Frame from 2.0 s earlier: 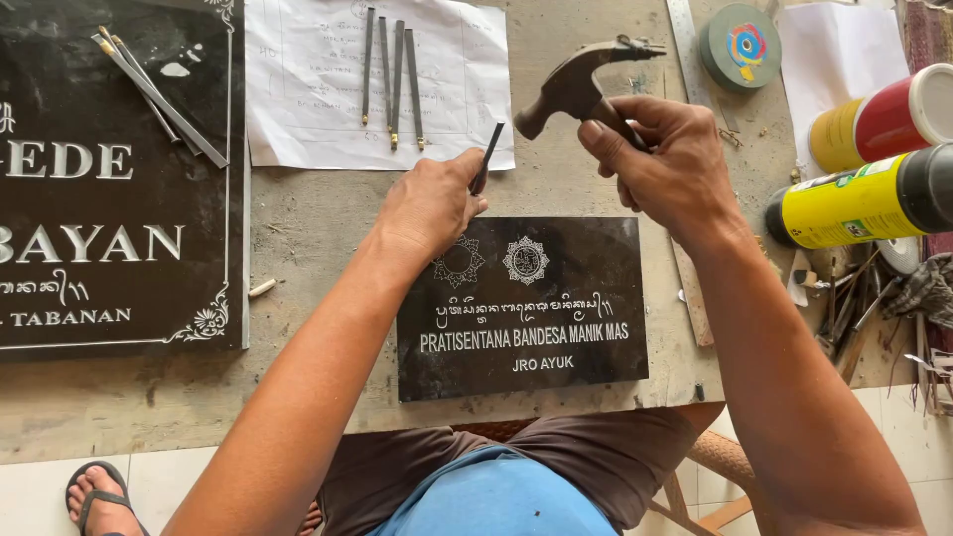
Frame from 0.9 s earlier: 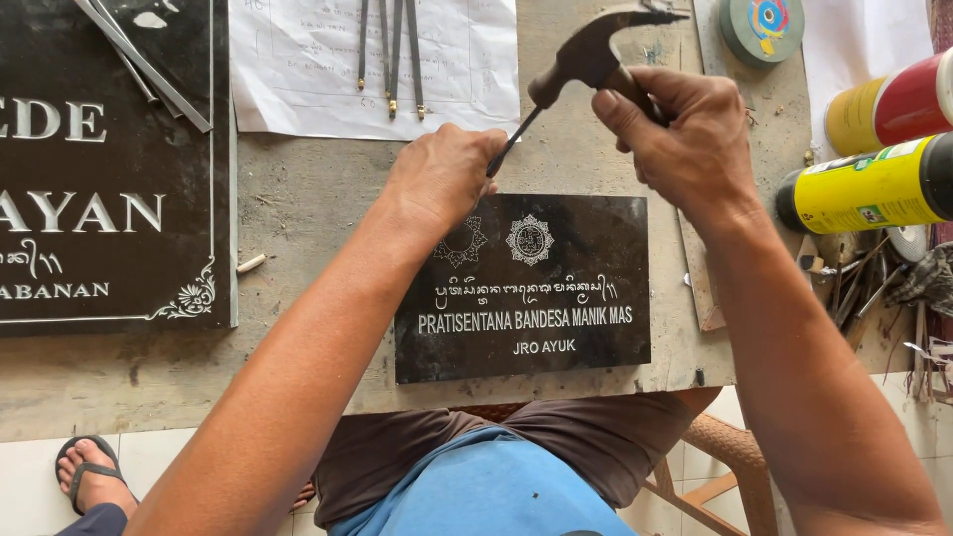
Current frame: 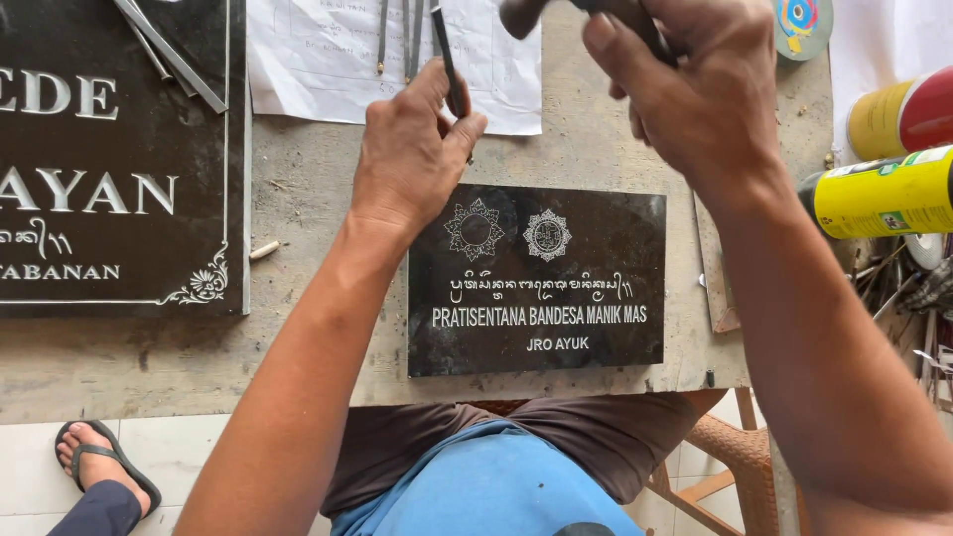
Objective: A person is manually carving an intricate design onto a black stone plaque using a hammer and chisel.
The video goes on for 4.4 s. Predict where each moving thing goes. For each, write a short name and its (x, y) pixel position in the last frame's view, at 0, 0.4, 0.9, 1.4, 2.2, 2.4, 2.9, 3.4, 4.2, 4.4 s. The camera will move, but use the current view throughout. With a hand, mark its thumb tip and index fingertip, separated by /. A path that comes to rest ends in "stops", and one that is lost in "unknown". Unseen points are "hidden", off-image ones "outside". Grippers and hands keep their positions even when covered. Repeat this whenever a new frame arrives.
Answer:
claw hammer with dark handle: (622, 12) (670, 88) (678, 87) (674, 69) (585, 16) (650, 62) (632, 195) (676, 102) (595, 20) (576, 25)
thin dark steel chisel: (450, 71) (538, 138) (541, 142) (540, 132) (500, 120) (498, 136) (493, 174) (528, 128) (498, 122) (486, 126)
left hand: (482, 124)/(471, 105) (504, 180)/(507, 166) (500, 186)/(518, 169) (515, 187)/(513, 179) (505, 163)/(498, 163) (475, 215)/(473, 175) (504, 180)/(494, 165) (504, 172)/(512, 150) (496, 166)/(487, 159) (488, 163)/(482, 158)
right hand: (584, 26)/(607, 64) (642, 101)/(644, 85) (654, 95)/(658, 76) (648, 73)/(651, 70) (581, 52)/(587, 25) (622, 70)/(621, 70) (643, 186)/(640, 195) (664, 119)/(667, 114) (600, 42)/(604, 18) (573, 57)/(573, 27)

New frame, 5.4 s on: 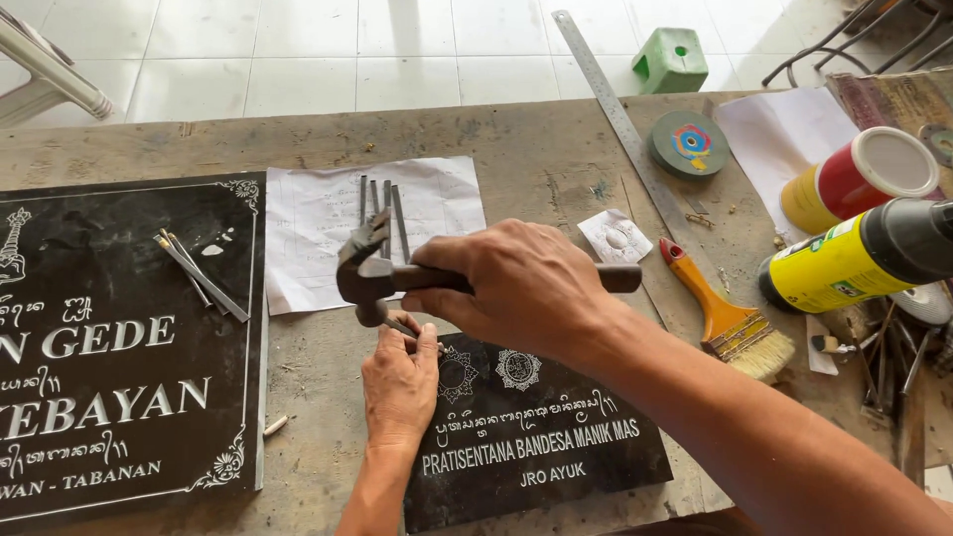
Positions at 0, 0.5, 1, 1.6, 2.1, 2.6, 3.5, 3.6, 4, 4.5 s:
claw hammer with dark handle: (420, 278) (401, 273) (409, 239) (445, 220) (438, 259) (382, 265) (441, 214) (454, 221) (560, 310) (566, 326)
thin dark steel chisel: (408, 332) (409, 330) (412, 311) (430, 293) (408, 323) (410, 328) (433, 298) (436, 298) (320, 306) (424, 305)
left hand: (429, 326)/(421, 341) (430, 326)/(422, 331) (435, 318)/(425, 322) (446, 313)/(436, 312) (429, 333)/(421, 319) (423, 335)/(423, 329) (443, 313)/(447, 307) (443, 309)/(447, 308) (338, 297)/(332, 299) (439, 330)/(429, 314)
right hand: (405, 297)/(425, 283) (388, 284)/(406, 266) (399, 256)/(420, 248) (435, 233)/(448, 224) (431, 277)/(435, 254) (375, 285)/(380, 256) (433, 238)/(440, 218) (451, 240)/(457, 218) (550, 317)/(554, 332) (552, 331)/(562, 352)

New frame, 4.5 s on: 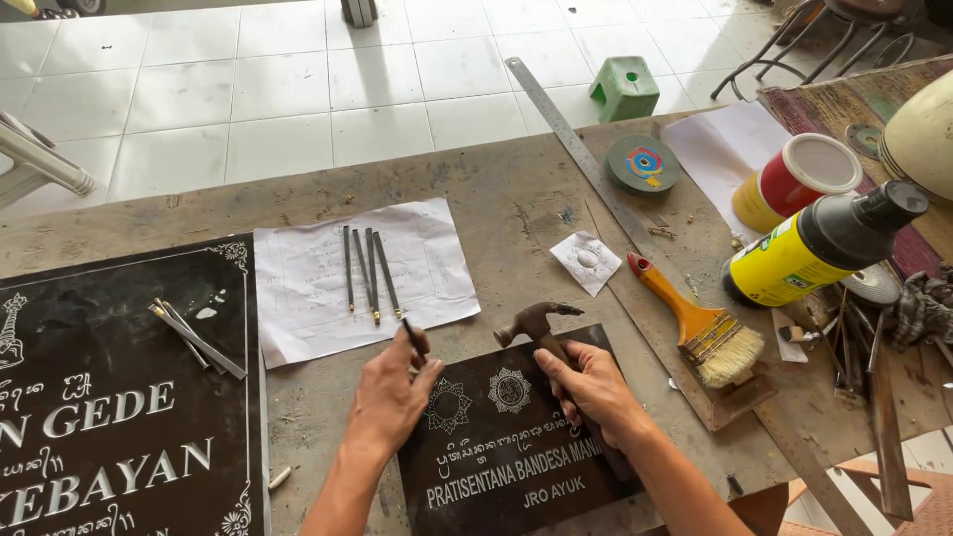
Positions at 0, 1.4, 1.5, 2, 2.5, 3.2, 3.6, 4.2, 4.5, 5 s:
claw hammer with dark handle: (551, 347) (523, 270) (530, 273) (464, 258) (478, 259) (518, 266) (497, 265) (465, 261) (410, 321) (343, 358)
thin dark steel chisel: (415, 342) (460, 327) (461, 332) (434, 332) (430, 324) (462, 325) (455, 324) (397, 355) (394, 390) (375, 400)
left hand: (432, 364)/(421, 350) (462, 361)/(452, 353) (462, 361)/(454, 353) (447, 356)/(439, 354) (442, 353)/(434, 342) (465, 361)/(458, 352) (459, 358)/(452, 352) (433, 360)/(425, 363) (415, 375)/(405, 388) (407, 395)/(391, 398)
right hand: (538, 353)/(550, 372) (512, 278)/(515, 272) (514, 281)/(517, 274) (456, 278)/(456, 267) (465, 281)/(469, 268) (509, 273)/(511, 267) (485, 270)/(492, 260) (458, 283)/(457, 268) (406, 334)/(397, 306) (341, 376)/(361, 354)

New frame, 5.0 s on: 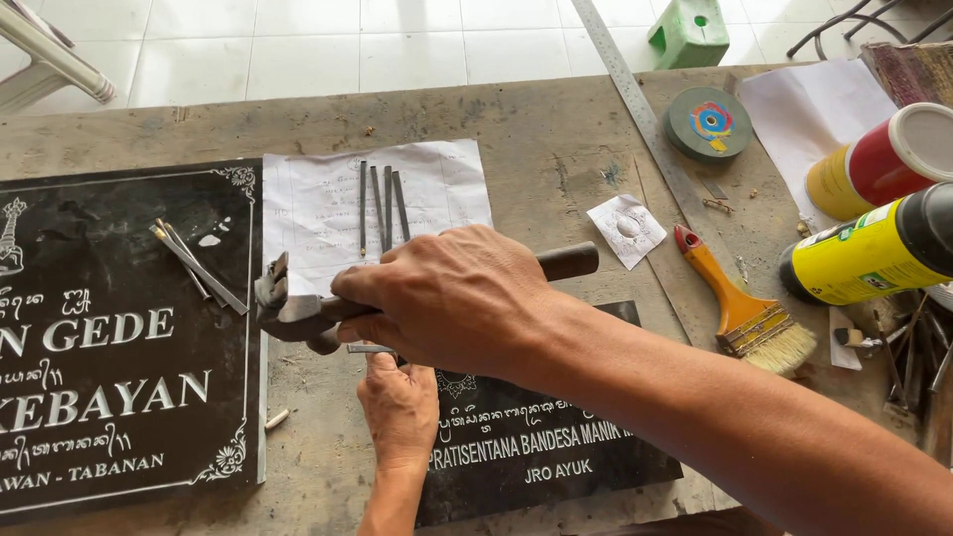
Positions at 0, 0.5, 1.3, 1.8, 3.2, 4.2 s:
claw hammer with dark handle: (345, 308) (347, 322) (412, 239) (446, 247) (469, 202) (417, 257)
thin dark steel chisel: (381, 350) (380, 337) (379, 315) (421, 308) (443, 286) (394, 333)
left hand: (415, 349)/(398, 350) (410, 363)/(402, 341) (416, 308)/(403, 319) (444, 317)/(432, 318) (455, 314)/(445, 313) (426, 327)/(411, 334)
right hand: (341, 329)/(366, 305) (359, 315)/(395, 312) (399, 259)/(408, 243) (431, 265)/(436, 231) (457, 228)/(462, 208) (399, 278)/(407, 237)

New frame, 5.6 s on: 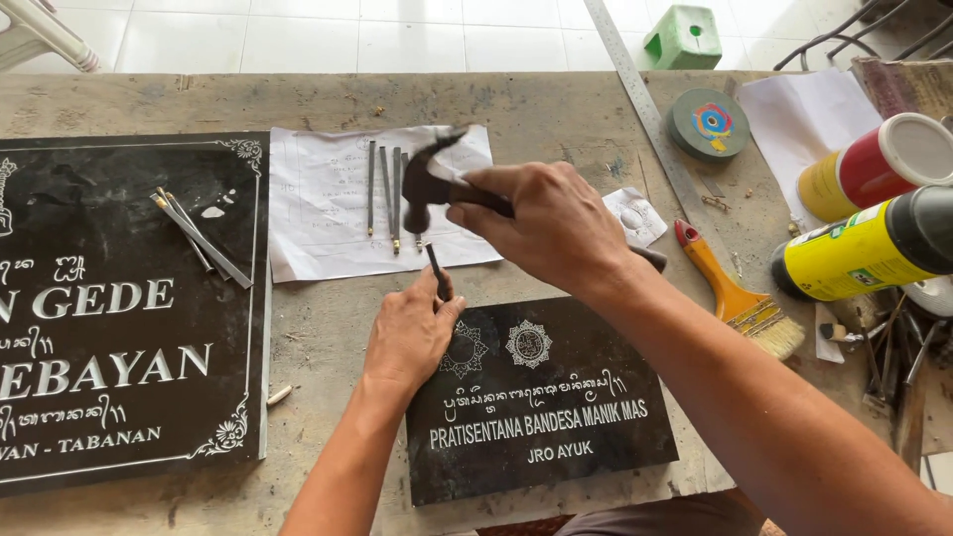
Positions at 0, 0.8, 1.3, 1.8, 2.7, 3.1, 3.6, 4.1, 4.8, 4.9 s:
claw hammer with dark handle: (468, 194) (604, 251) (611, 309) (598, 318) (456, 270) (462, 170) (515, 189) (618, 252) (695, 277) (684, 278)
thin dark steel chisel: (441, 278) (506, 282) (446, 301) (379, 324) (429, 305) (438, 262) (464, 266) (389, 277) (562, 280) (559, 284)
left hand: (462, 297)/(449, 298) (489, 319)/(487, 302) (464, 355)/(467, 328) (416, 326)/(412, 318) (450, 299)/(431, 270) (458, 283)/(451, 285) (476, 292)/(467, 290) (409, 306)/(405, 284) (558, 284)/(553, 299) (553, 290)/(538, 311)
right hand: (456, 220)/(457, 201) (583, 264)/(587, 247) (602, 317)/(593, 313) (581, 324)/(583, 335) (446, 295)/(455, 271) (451, 192)/(454, 176) (503, 200)/(503, 181) (593, 258)/(601, 282) (678, 288)/(678, 281) (672, 286)/(669, 280)

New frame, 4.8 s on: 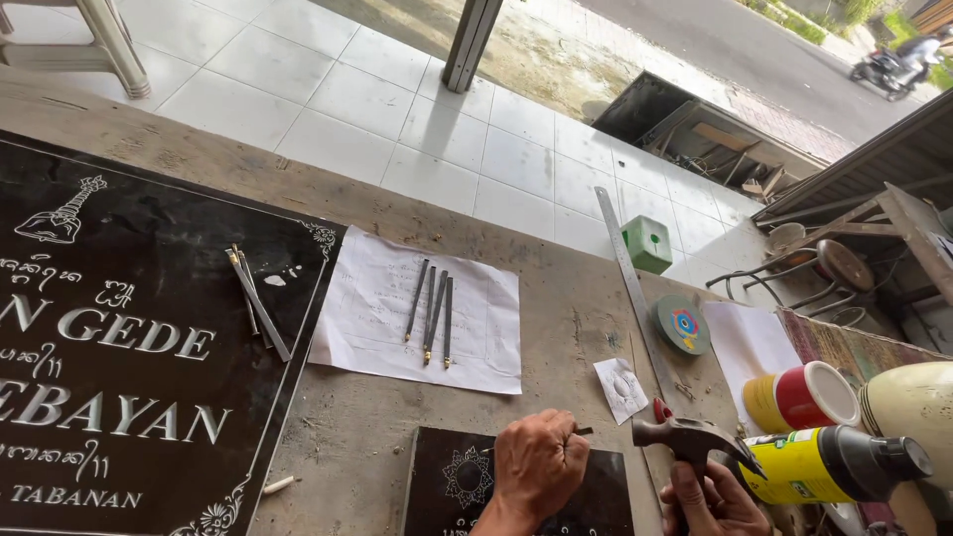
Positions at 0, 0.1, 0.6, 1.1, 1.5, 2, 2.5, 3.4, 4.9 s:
claw hammer with dark handle: (691, 459) (682, 457) (669, 456) (651, 445) (640, 411) (612, 381) (618, 417) (518, 462) (600, 410)
thin dark steel chisel: (578, 432) (576, 435) (569, 435) (569, 435) (564, 409) (545, 392) (395, 388) hidden (488, 411)
left hand: (574, 434)/(565, 447) (570, 439)/(552, 455) (566, 437)/(550, 457) (567, 437)/(546, 456) (560, 412)/(545, 437) (544, 396)/(539, 422) (409, 383)/(407, 377) (446, 461)/(449, 452) (493, 433)/(483, 420)
right hand: (678, 465)/(675, 458) (672, 462)/(667, 456) (659, 460)/(650, 466) (637, 455)/(642, 437) (624, 422)/(619, 417) (604, 386)/(601, 384) (604, 432)/(601, 411) (522, 485)/(508, 433) (575, 422)/(578, 402)

